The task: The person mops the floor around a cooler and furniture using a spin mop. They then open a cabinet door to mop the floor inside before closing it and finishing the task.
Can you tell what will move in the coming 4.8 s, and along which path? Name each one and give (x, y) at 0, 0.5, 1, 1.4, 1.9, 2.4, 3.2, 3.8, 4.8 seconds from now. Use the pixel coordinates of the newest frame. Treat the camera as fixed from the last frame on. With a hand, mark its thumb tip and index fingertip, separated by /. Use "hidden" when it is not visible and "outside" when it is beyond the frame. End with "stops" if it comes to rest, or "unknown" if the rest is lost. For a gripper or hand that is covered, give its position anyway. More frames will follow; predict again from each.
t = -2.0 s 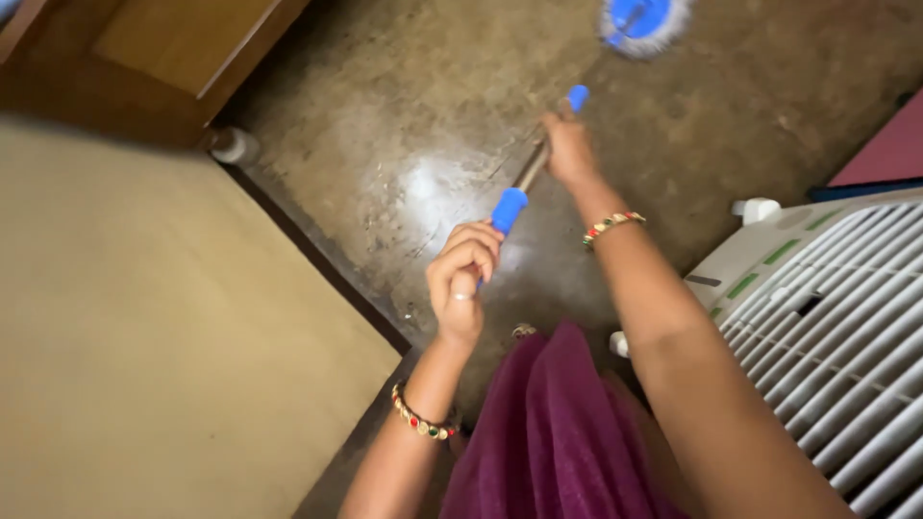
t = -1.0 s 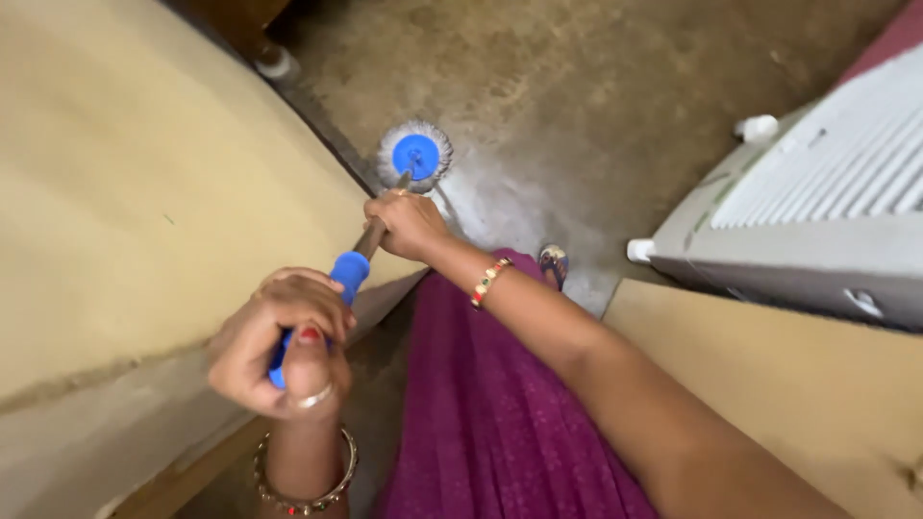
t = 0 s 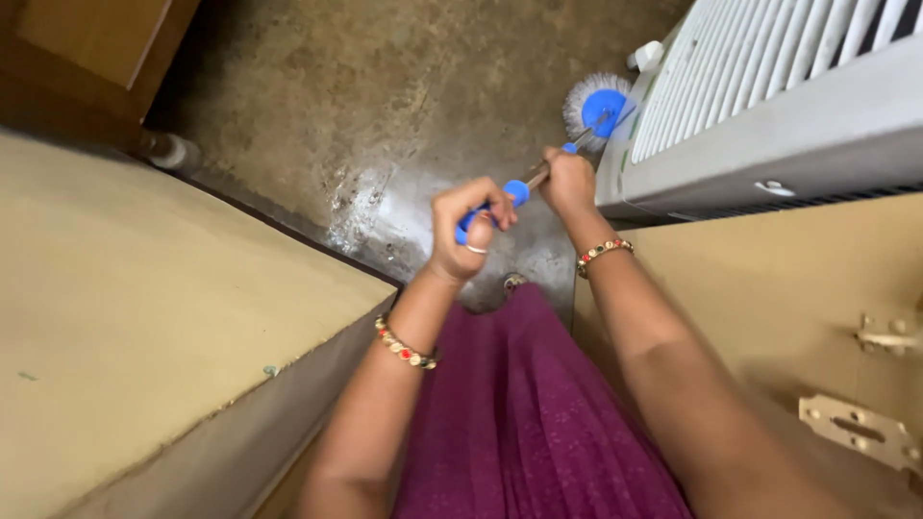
spin mop with blue head and steel handle: (552, 163) (426, 242) (453, 258) (546, 171) (496, 218) (406, 246) (527, 220) (441, 300) (484, 293)
left hand: (491, 210)/(498, 218) (230, 318)/(294, 345) (403, 463)/(388, 467) (508, 287)/(508, 286) (409, 314)/(407, 326) (416, 401)/(414, 395) (507, 372)/(499, 364) (354, 468)/(348, 461) (456, 477)/(445, 459)
right hand: (544, 169)/(546, 162) (389, 240)/(409, 248) (415, 283)/(433, 286) (518, 190)/(532, 190) (468, 213)/(476, 215) (380, 251)/(394, 248) (499, 220)/(505, 217) (427, 274)/(440, 277) (472, 265)/(487, 275)

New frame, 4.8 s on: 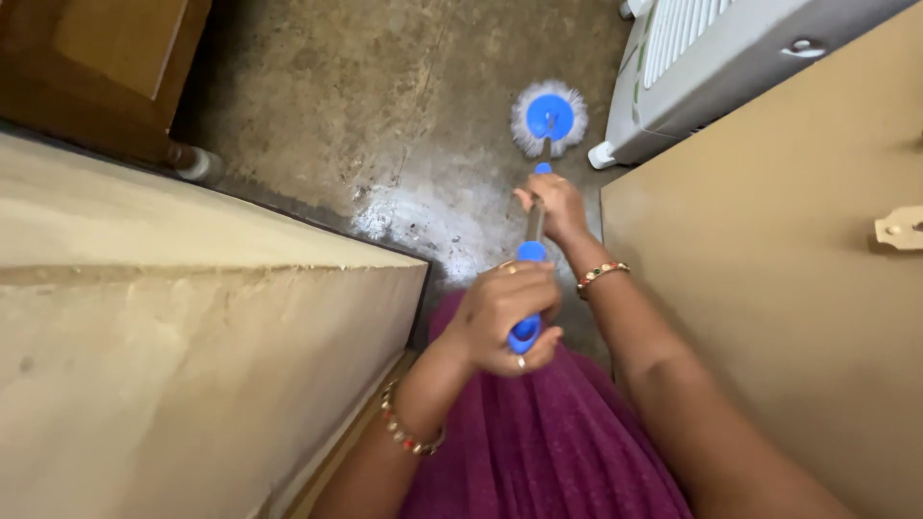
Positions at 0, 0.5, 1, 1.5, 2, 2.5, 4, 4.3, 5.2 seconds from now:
spin mop with blue head and steel handle: (541, 192) (479, 162) (403, 146) (501, 88) (564, 47) (521, 128) (529, 200) (584, 122) outside
left hand: (553, 331)/(542, 313) (540, 265)/(519, 266) (539, 224)/(522, 231) (597, 195)/(594, 182) (577, 160)/(580, 139) (535, 222)/(525, 212) (562, 354)/(557, 341) (598, 214)/(601, 187) outside
right hand: (515, 194)/(532, 200) (466, 184)/(461, 178) (412, 190)/(413, 190) (499, 125)/(488, 126) (553, 85)/(548, 82) (504, 154)/(502, 151) (524, 200)/(516, 198) (561, 143)/(558, 141) outside

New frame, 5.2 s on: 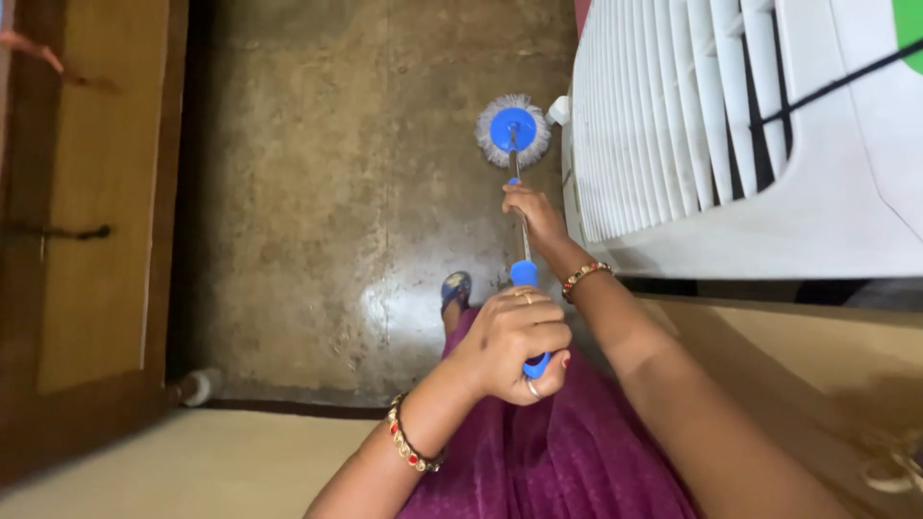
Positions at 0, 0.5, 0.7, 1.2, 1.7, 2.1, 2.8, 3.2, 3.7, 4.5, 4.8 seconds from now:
spin mop with blue head and steel handle: (516, 202) (504, 114) (494, 111) (561, 193) (640, 244) (679, 243) (580, 282) (570, 300) (549, 319) (473, 471) (540, 417)
tan wooden door with latch: (808, 389) (808, 389) (808, 389) (808, 389) outside outside outside outside outside stops
left hand: (561, 358)/(550, 349) (524, 225)/(516, 219) (497, 195)/(486, 190) (629, 345)/(609, 317) (817, 433)/outside (904, 398)/outside (642, 493)/(655, 474) (601, 507)/(617, 514) (563, 510)/(589, 516) outside outside
right hand: (509, 206)/(505, 207) (506, 136)/(501, 134) (494, 150)/(483, 140) (542, 227)/(536, 210) (835, 375)/(838, 323) (830, 365)/(877, 352) (586, 442)/(589, 442) outside (526, 421)/(561, 453) (512, 464)/(521, 430) (557, 381)/(547, 388)

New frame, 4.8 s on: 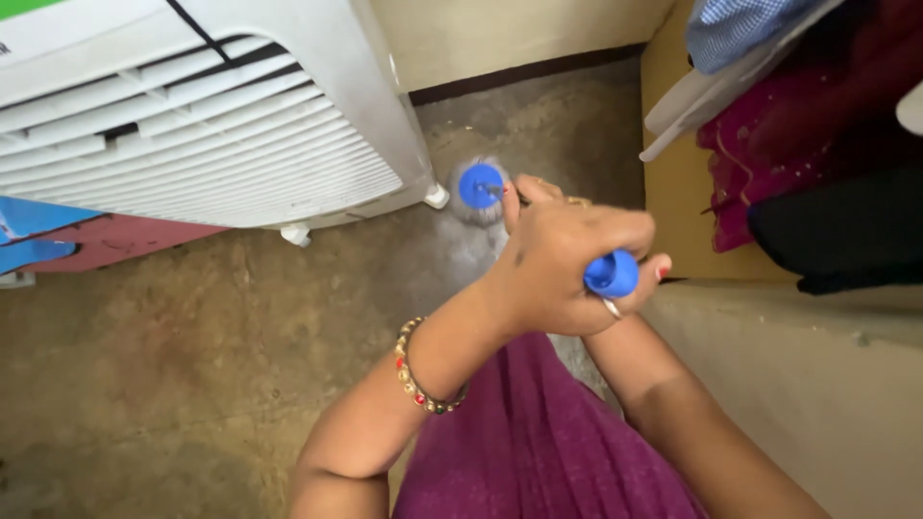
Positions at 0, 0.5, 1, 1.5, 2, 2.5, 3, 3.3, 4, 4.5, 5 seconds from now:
spin mop with blue head and steel handle: (512, 202) (486, 187) (522, 179) (613, 152) (580, 213) (523, 231) (423, 162) (458, 155) (584, 141) (479, 175) (449, 228)
left hand: (657, 271)/(618, 262) (584, 282)/(575, 277) (597, 301)/(582, 294) (598, 248)/(597, 238) (518, 295)/(534, 273) (419, 222)/(423, 229) (313, 276)/(360, 273) (446, 254)/(446, 254) (552, 222)/(551, 223) (531, 324)/(523, 312) (517, 379)/(505, 373)
right hand: (502, 195)/(512, 202) (472, 192)/(474, 195) (497, 205)/(511, 206) (589, 168)/(596, 164) (552, 221)/(557, 220) (522, 232)/(516, 223) (417, 192)/(411, 184) (450, 185)/(449, 177) (574, 161)/(574, 151) (472, 189)/(470, 183) (450, 231)/(447, 229)

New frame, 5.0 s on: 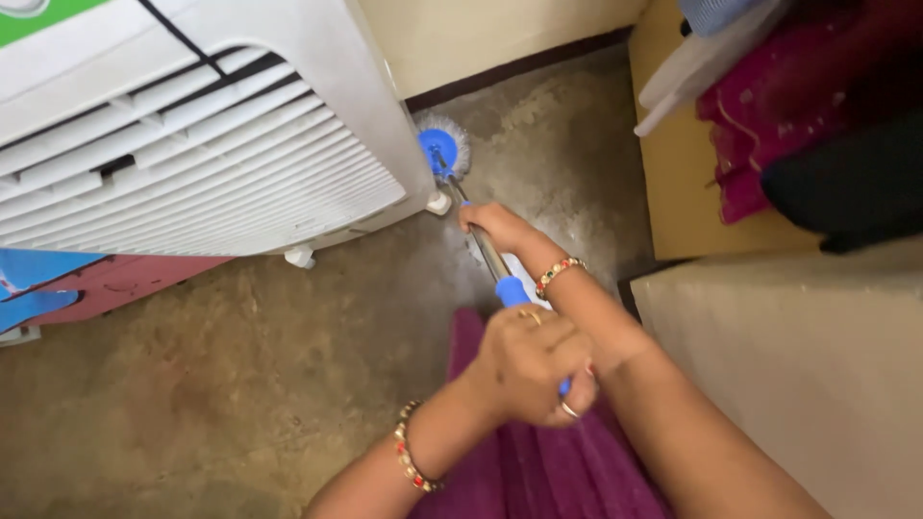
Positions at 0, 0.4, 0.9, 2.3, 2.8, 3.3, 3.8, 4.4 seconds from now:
spin mop with blue head and steel handle: (475, 223) (490, 295) (523, 334) (569, 300) (503, 302) (582, 161) (554, 123) (509, 138)
left hand: (582, 368)/(568, 364) (496, 444)/(487, 441) (443, 462)/(446, 445) (522, 449)/(516, 435) (401, 420)/(400, 419) (571, 293)/(565, 284) (575, 258)/(567, 244) (602, 275)/(595, 253)
right hand: (469, 230)/(465, 228) (493, 270)/(490, 265) (528, 304)/(528, 296) (573, 277)/(569, 273) (518, 281)/(515, 282) (577, 172)/(574, 170) (546, 152)/(541, 150) (505, 180)/(502, 173)

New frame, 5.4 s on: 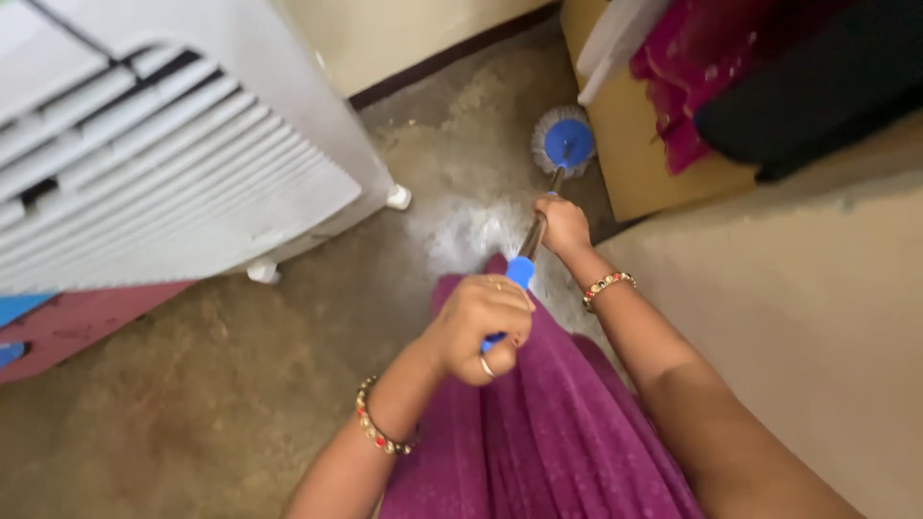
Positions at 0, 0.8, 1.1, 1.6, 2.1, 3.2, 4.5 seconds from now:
spin mop with blue head and steel handle: (544, 216) (405, 382) (369, 389) (475, 406) (564, 344) (776, 201) (738, 133)
tan wooden door with latch: (642, 151) (642, 151) (642, 151) (642, 151) (642, 151) outside outside
left hand: (510, 352)/(504, 342) outside outside outside outside outside outside
right hand: (539, 215)/(536, 212) (409, 339)/(409, 335) (359, 366)/(363, 364) (453, 382)/(454, 378) (540, 304)/(534, 303) outside outside

